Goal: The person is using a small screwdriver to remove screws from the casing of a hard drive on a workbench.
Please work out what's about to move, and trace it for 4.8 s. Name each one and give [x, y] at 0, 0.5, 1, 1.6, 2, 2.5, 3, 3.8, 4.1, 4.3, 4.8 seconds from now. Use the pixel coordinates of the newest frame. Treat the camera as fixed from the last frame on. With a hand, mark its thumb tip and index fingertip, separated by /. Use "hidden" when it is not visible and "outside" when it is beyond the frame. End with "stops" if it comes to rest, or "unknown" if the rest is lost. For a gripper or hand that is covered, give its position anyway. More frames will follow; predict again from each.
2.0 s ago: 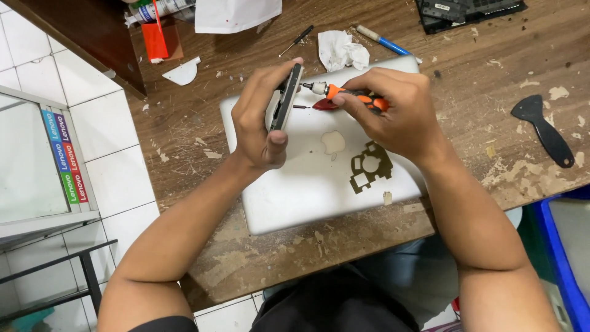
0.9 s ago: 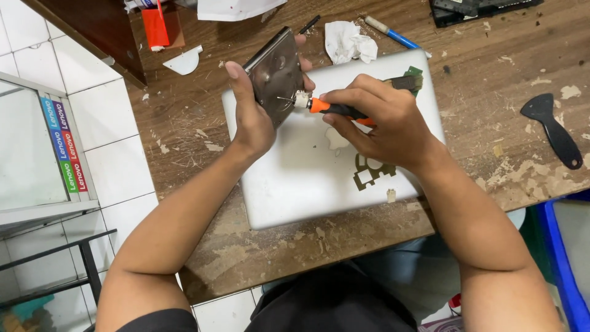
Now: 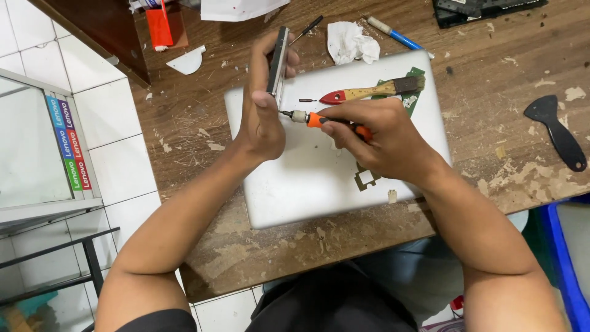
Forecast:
orange and black screwdriver: [326, 123] [328, 121] [328, 119] [329, 116] [328, 116] [330, 115] [329, 116] [329, 116] [328, 115] [329, 116] [336, 108]
left hand: [258, 96]/[289, 37] [258, 93]/[294, 42] [256, 93]/[293, 43] [259, 85]/[292, 41] [260, 84]/[291, 41] [262, 83]/[294, 44] [263, 85]/[295, 44] [260, 84]/[294, 44] [260, 84]/[294, 45] [261, 83]/[294, 44] [246, 79]/[285, 38]
right hand: [324, 128]/[318, 121] [315, 135]/[325, 116] [315, 138]/[329, 103] [317, 128]/[333, 110] [317, 126]/[334, 109] [317, 125]/[334, 108] [313, 134]/[329, 102] [316, 125]/[335, 106] [318, 124]/[332, 109] [313, 132]/[328, 99] [325, 120]/[336, 103]

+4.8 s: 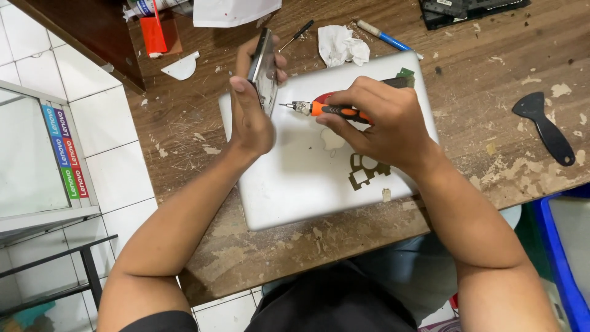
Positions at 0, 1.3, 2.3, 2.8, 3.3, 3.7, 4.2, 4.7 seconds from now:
silver hard drive: [264, 72] [272, 76] [263, 73] [276, 84] [279, 89] [280, 90] [293, 91] [290, 94]
orange and black screwdriver: [327, 110] [318, 118] [327, 112] [336, 98] [348, 80] [349, 78] [360, 83] [361, 82]
left hand: [238, 83]/[276, 42] [247, 84]/[284, 53] [239, 84]/[275, 45] [236, 81]/[297, 51] [233, 86]/[301, 46] [236, 87]/[302, 46] [275, 126]/[303, 48] [274, 133]/[300, 50]
right hand: [316, 121]/[327, 104] [313, 125]/[311, 111] [315, 121]/[329, 108] [331, 104]/[341, 93] [343, 83]/[349, 71] [344, 82]/[350, 71] [348, 88]/[364, 78] [350, 82]/[362, 78]

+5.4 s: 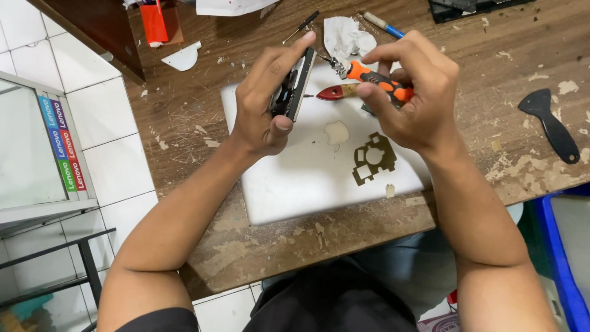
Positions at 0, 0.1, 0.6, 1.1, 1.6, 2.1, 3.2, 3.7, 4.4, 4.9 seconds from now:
silver hard drive: [295, 86] [295, 85] [293, 86] [292, 84] [293, 86] [292, 85] [292, 83] [293, 82] [288, 74] [258, 66]
orange and black screwdriver: [365, 76] [364, 76] [362, 75] [363, 75] [364, 77] [363, 76] [361, 77] [361, 74] [359, 74] [346, 93]
left hand: [279, 125]/[305, 42] [280, 124]/[305, 42] [280, 125]/[304, 41] [276, 124]/[302, 39] [277, 128]/[303, 42] [277, 125]/[303, 42] [275, 121]/[305, 40] [274, 118]/[304, 39] [262, 103]/[299, 34] [204, 65]/[271, 16]
right hand: [360, 90]/[368, 61] [373, 70]/[372, 102] [364, 72]/[361, 82] [353, 78]/[366, 74] [344, 81]/[371, 67] [341, 86]/[373, 66] [368, 69]/[366, 91] [366, 71]/[363, 77] [349, 77]/[364, 70] [336, 93]/[358, 91]

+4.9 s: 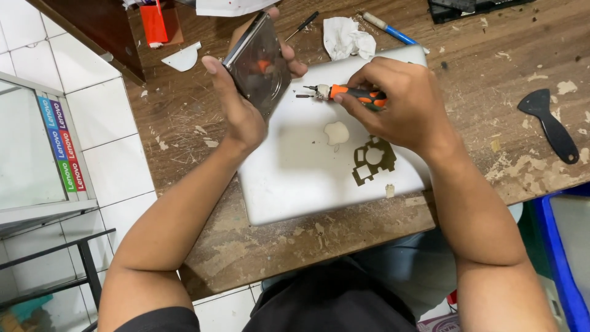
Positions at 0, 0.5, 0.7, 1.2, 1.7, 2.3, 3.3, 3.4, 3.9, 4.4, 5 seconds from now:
silver hard drive: [258, 66] [273, 69] [285, 72] [291, 68] [292, 68] [290, 62] [293, 66] [293, 65] [292, 65] [293, 67] [291, 94]
orange and black screwdriver: [346, 93] [347, 91] [340, 104] [336, 103] [336, 104] [343, 104] [348, 99] [347, 100] [347, 102] [350, 103] [351, 125]
left hand: [204, 65]/[272, 16] [234, 67]/[289, 27] [258, 81]/[295, 36] [265, 87]/[303, 37] [267, 88]/[303, 36] [282, 91]/[292, 23] [284, 95]/[297, 31] [284, 97]/[297, 31] [281, 99]/[295, 29] [280, 102]/[296, 27] [288, 146]/[289, 41]
right hand: [336, 94]/[358, 91] [337, 94]/[354, 87] [334, 113]/[343, 97] [331, 111]/[338, 95] [331, 112]/[339, 97] [337, 112]/[330, 97] [355, 92]/[358, 115] [342, 102]/[349, 101] [341, 106]/[347, 99] [334, 114]/[352, 96] [333, 142]/[356, 117]

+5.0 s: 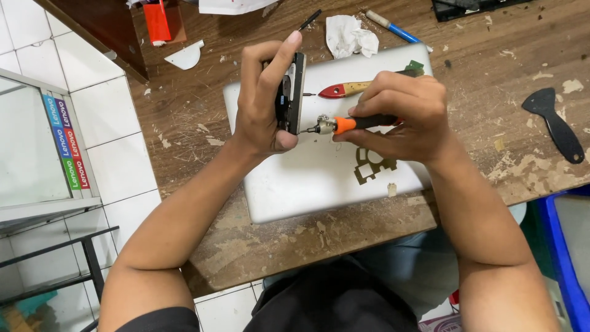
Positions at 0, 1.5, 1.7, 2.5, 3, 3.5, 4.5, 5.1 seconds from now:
silver hard drive: [291, 93] [285, 82] [286, 80] [285, 77] [282, 75] [263, 59] [276, 76] [286, 86]
orange and black screwdriver: [352, 124] [350, 115] [348, 115] [347, 112] [347, 110] [343, 103] [329, 112] [350, 99]
left hand: [288, 145]/[290, 40] [280, 132]/[281, 32] [281, 129]/[284, 30] [282, 122]/[282, 28] [280, 121]/[279, 27] [243, 97]/[264, 17] [226, 52]/[299, 34] [224, 51]/[324, 40]
right hand: [334, 141]/[357, 116] [334, 132]/[355, 105] [340, 121]/[346, 110] [348, 115]/[345, 107] [334, 124]/[346, 104] [328, 113]/[347, 99] [320, 117]/[336, 108] [333, 110]/[346, 90]

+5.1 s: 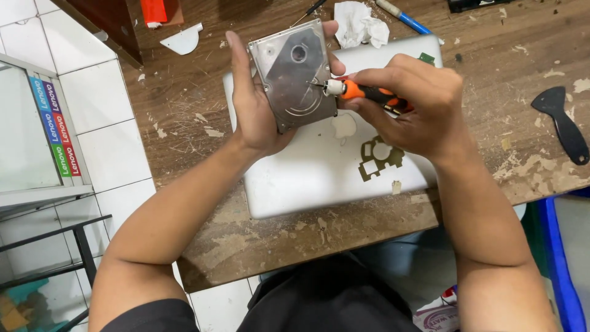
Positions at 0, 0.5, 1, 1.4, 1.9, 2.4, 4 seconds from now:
silver hard drive: [294, 76] [294, 79] [294, 79] [287, 72] [284, 68] stops
orange and black screwdriver: [361, 92] [358, 95] [356, 102] [348, 115] [351, 101] [358, 91] [470, 10]
left hand: [229, 35]/[336, 27] [223, 39]/[339, 31] [223, 40]/[339, 33] [219, 35]/[328, 24] [222, 42]/[320, 20] [228, 41]/[327, 28] [218, 30]/[305, 1]
right hand: [342, 104]/[357, 82] [342, 103]/[350, 83] [341, 107]/[352, 92] [336, 121]/[354, 107] [337, 105]/[355, 97] [345, 95]/[366, 90] [462, 7]/[467, 7]

